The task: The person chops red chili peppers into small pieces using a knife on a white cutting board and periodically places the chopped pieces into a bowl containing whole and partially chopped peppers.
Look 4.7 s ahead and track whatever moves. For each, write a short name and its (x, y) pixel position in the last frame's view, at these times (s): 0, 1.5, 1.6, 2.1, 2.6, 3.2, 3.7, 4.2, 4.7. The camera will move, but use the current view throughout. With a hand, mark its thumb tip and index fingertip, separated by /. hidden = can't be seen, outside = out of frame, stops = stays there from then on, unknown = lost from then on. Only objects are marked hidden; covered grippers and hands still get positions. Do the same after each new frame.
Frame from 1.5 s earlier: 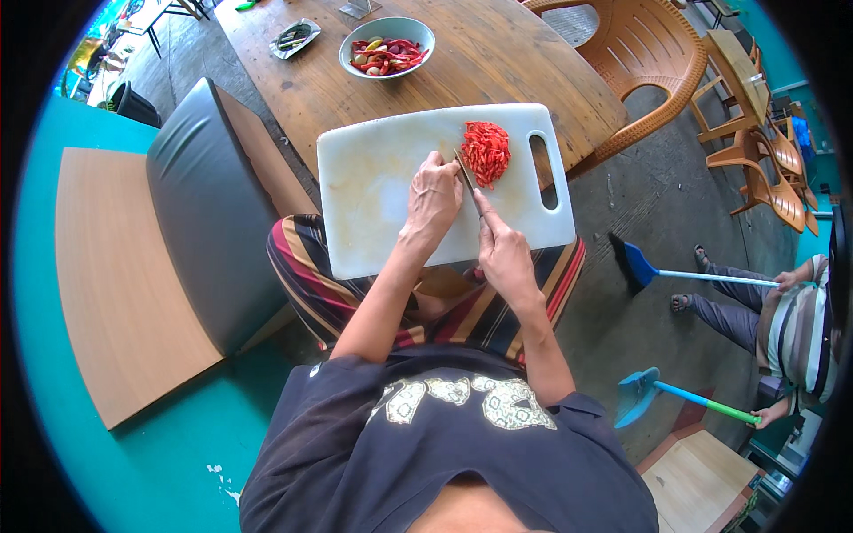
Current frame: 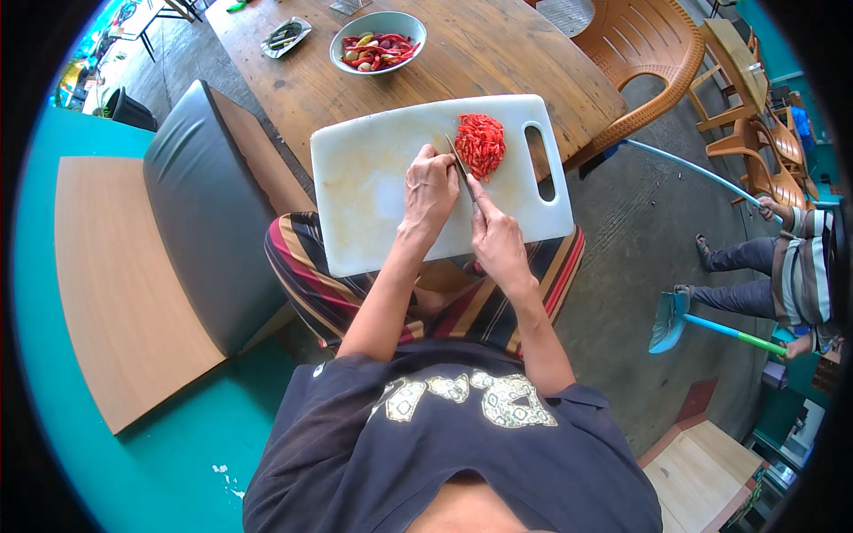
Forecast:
small black-handled kitchen knife: (465, 173) (468, 186) (470, 190) (470, 181) (465, 176) (474, 182) (471, 187) (470, 187) (468, 177)

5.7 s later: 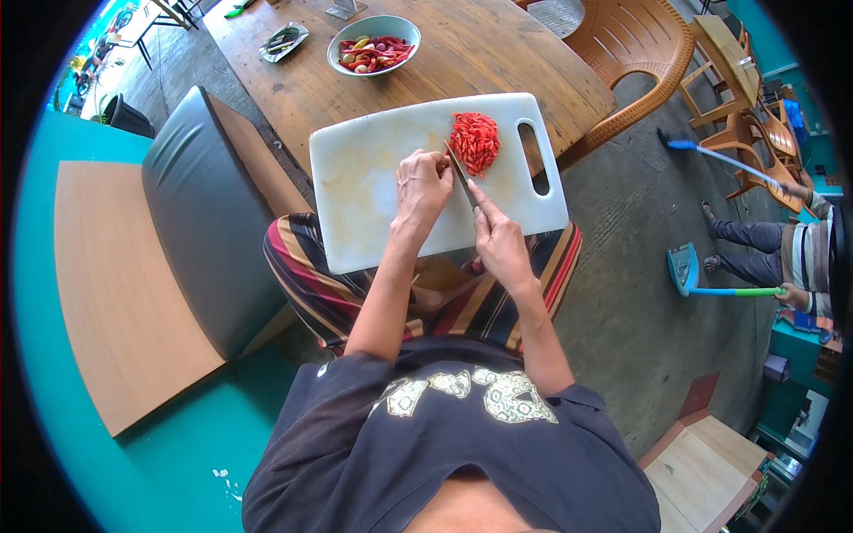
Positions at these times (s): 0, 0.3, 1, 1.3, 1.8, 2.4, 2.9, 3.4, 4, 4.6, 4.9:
small black-handled kitchen knife: (465, 184) (476, 179) (468, 179) (461, 160) (474, 187) (465, 171) (469, 193) (469, 178) (468, 183) stops
right hand: (479, 212)/(473, 182) (487, 201)/(483, 172) (477, 213)/(473, 180) (472, 195)/(465, 167) (487, 224)/(482, 186) (475, 202)/(470, 168) (480, 229)/(475, 195) (480, 212)/(476, 180) (479, 214)/(473, 184) (479, 225)/(475, 193) (478, 218)/(474, 185)

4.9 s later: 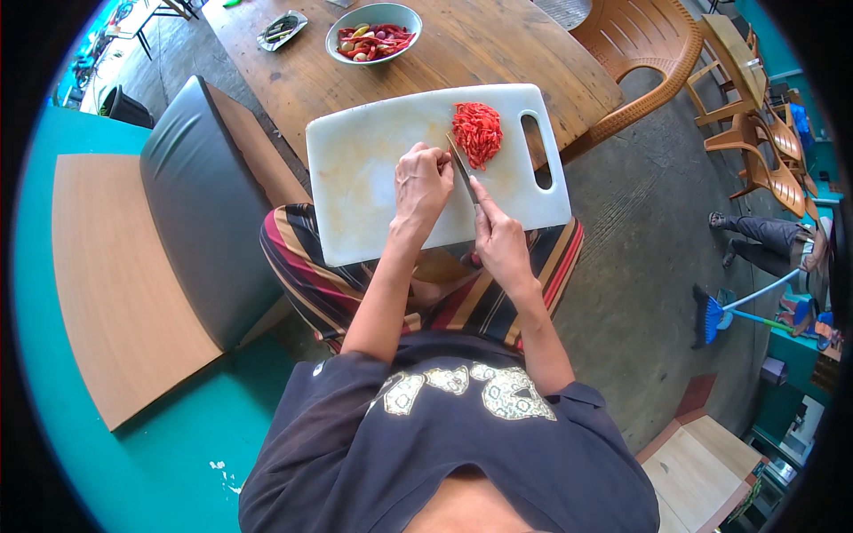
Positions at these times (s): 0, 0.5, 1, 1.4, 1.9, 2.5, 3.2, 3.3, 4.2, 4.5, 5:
small black-handled kitchen knife: (465, 177) (465, 171) (459, 159) (464, 175) (467, 174) (469, 163) (462, 157) (461, 154) (463, 160) (469, 174) (473, 171)
right hand: (478, 212)/(475, 177) (475, 207)/(471, 174) (470, 196)/(466, 167) (473, 217)/(473, 178) (480, 206)/(476, 173) (479, 196)/(476, 164) (472, 191)/(467, 159) (470, 182)/(465, 150) (476, 186)/(469, 158) (484, 202)/(479, 172) (486, 202)/(482, 174)

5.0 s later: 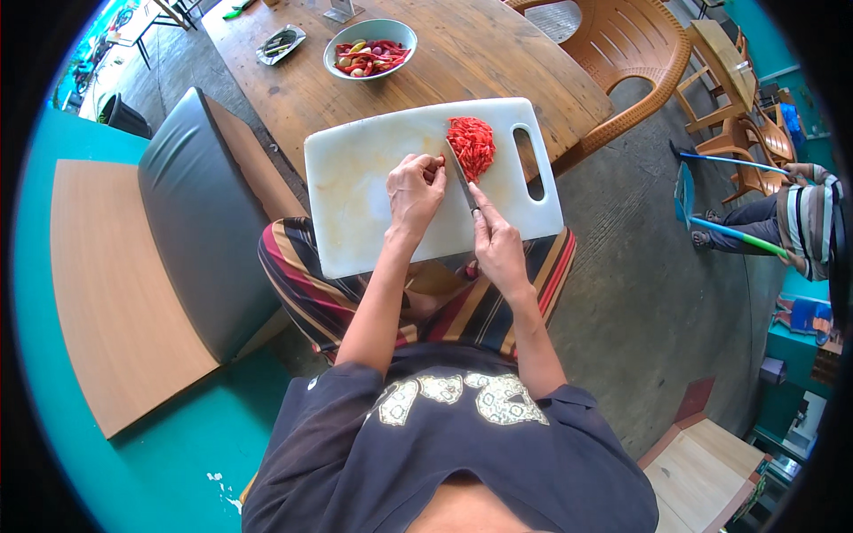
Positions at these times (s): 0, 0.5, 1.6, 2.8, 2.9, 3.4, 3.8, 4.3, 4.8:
right hand: (477, 214)/(472, 187) (465, 222)/(461, 183) (479, 213)/(470, 183) (465, 205)/(460, 169) (464, 206)/(459, 171) (474, 220)/(468, 193) (470, 216)/(463, 185) (462, 208)/(457, 177) (472, 217)/(466, 190)

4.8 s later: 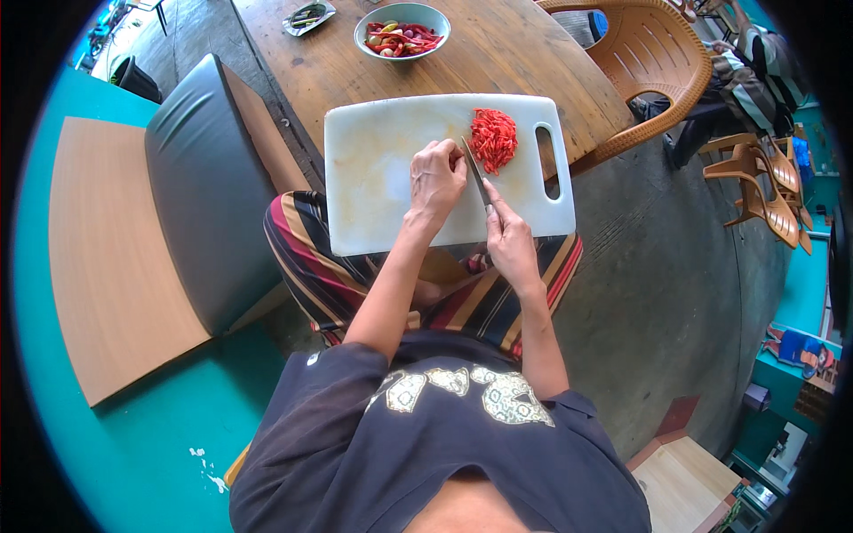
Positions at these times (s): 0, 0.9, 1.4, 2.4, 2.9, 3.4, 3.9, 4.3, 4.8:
small black-handled kitchen knife: (480, 181) (482, 176) (480, 173) (488, 173) (497, 174) stops
small red chili piece: (460, 155) (455, 163) (453, 164) (430, 162) (431, 158) (433, 157) (429, 157) stops
left hand: (459, 157)/(456, 152) (454, 171)/(450, 166) (450, 169)/(447, 164) (418, 167)/(412, 162) (430, 164)/(426, 155) (429, 164)/(428, 158) (430, 163)/(426, 156) (425, 164)/(421, 162) (395, 153)/(380, 158)
right hand: (490, 208)/(486, 181) (493, 211)/(489, 180) (485, 207)/(483, 178) (496, 205)/(497, 175) (496, 211)/(505, 179) stops

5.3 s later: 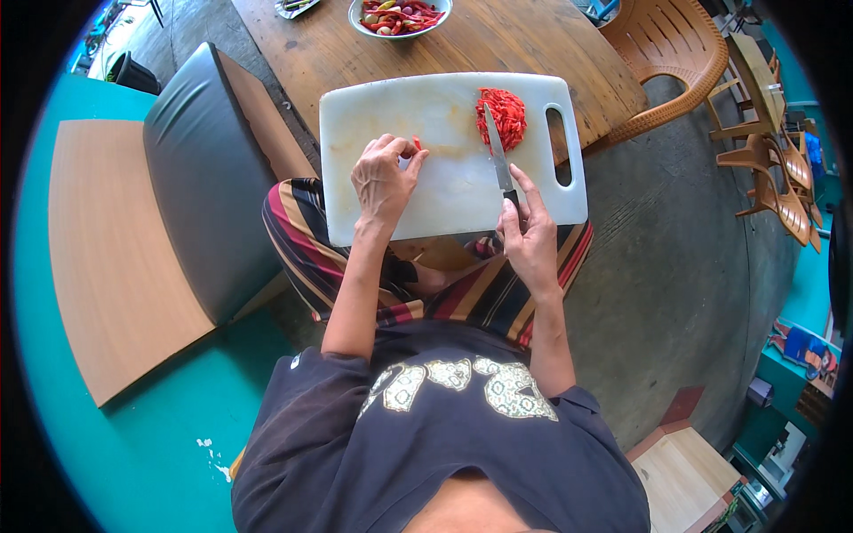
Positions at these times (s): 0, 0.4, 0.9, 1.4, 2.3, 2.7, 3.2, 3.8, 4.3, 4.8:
small black-handled kitchen knife: (501, 163) (504, 162) (501, 163) (506, 163) (506, 162) (505, 162) (508, 163) (484, 171) (493, 165) (490, 165)
small red chili piece: (417, 144) (410, 147) (422, 143) (431, 149) (430, 158) (427, 161) (415, 160) (411, 159) (401, 158) (400, 148)
left hand: (421, 154)/(412, 152) (403, 165)/(381, 157) (420, 151)/(408, 148) (402, 159)/(399, 153) (415, 148)/(411, 152) (418, 161)/(406, 148) (401, 155)/(384, 163) (403, 162)/(394, 157) (403, 164)/(402, 154) (398, 156)/(395, 144)
right hand: (505, 205)/(509, 172) (507, 204)/(513, 171) (506, 204)/(513, 170) (508, 204)/(515, 169) (509, 204)/(515, 171) (509, 203)/(515, 170) (511, 205)/(519, 170) (495, 209)/(490, 178) (502, 199)/(500, 167) (501, 203)/(496, 169)

